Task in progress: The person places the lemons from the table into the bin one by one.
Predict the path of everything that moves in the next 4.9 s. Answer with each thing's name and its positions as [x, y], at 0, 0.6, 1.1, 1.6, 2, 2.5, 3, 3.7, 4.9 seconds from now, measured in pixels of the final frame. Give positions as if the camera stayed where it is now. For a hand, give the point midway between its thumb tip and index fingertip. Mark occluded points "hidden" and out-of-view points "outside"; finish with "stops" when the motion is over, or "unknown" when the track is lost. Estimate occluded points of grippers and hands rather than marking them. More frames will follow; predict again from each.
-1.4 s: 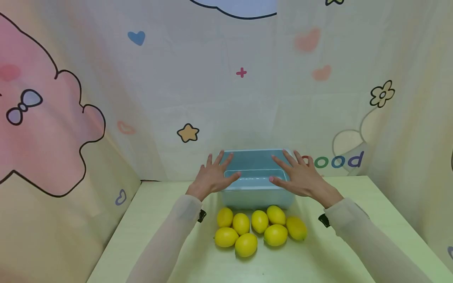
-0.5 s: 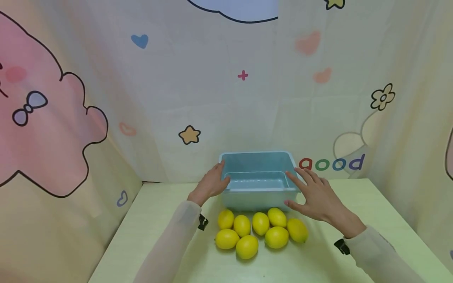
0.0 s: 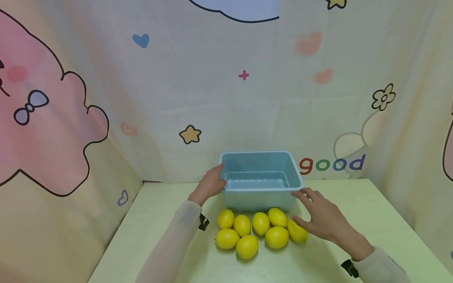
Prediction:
yellow lemon: [297, 230] [297, 230] [298, 232] [299, 234] [299, 236] [300, 236] [306, 231] [306, 214] [296, 179]
right hand: [290, 202] [290, 222] [289, 229] [288, 231] [290, 233] [290, 233] [296, 227] [294, 212] [286, 177]

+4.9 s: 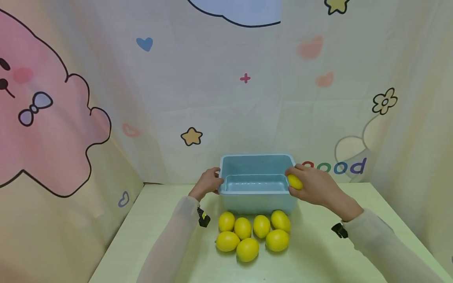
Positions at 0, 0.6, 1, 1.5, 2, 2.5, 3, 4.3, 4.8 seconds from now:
yellow lemon: [297, 182] [283, 165] [276, 160] [272, 154] [272, 154] [270, 158] [263, 186] stops
right hand: [286, 180] [280, 168] [277, 162] [270, 159] [268, 158] [268, 164] [267, 167] [269, 160] [272, 169]

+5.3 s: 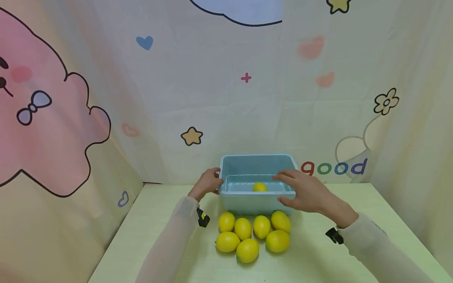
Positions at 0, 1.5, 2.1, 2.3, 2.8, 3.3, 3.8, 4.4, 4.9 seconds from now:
yellow lemon: [277, 241] [277, 241] [278, 247] [278, 249] [277, 254] [279, 254] [285, 248] [289, 229] [288, 213]
right hand: [274, 187] [271, 234] [270, 242] [270, 244] [270, 249] [273, 251] [277, 246] [280, 227] [281, 212]

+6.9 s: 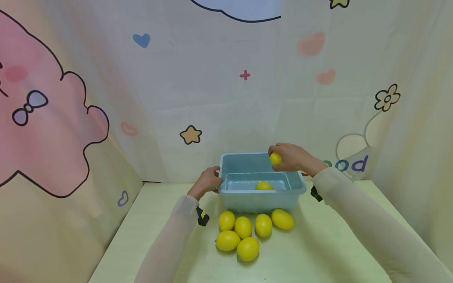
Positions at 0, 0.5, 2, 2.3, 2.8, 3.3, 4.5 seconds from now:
yellow lemon: [276, 159] [276, 158] [266, 185] stops
right hand: [271, 161] [270, 160] [268, 162] [269, 163] [267, 160] [271, 161] [273, 180]

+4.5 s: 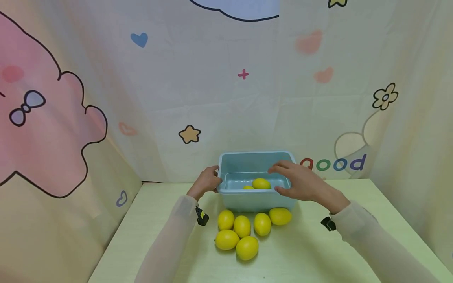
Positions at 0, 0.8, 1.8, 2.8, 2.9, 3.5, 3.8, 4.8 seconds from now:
yellow lemon: [280, 216] [280, 216] [280, 216] [279, 220] [279, 223] [280, 226] [282, 228] [283, 230]
right hand: [272, 179] [272, 197] [272, 208] [272, 217] [272, 219] [274, 223] [275, 224] [277, 226]

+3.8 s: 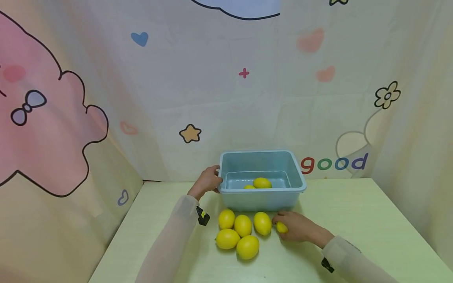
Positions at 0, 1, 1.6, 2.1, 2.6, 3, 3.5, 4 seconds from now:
yellow lemon: [282, 227] [284, 229] [286, 226] [287, 213] [287, 202] [287, 192] [285, 177] [283, 163]
right hand: [276, 224] [277, 225] [278, 223] [278, 211] [277, 201] [277, 191] [275, 177] [274, 165]

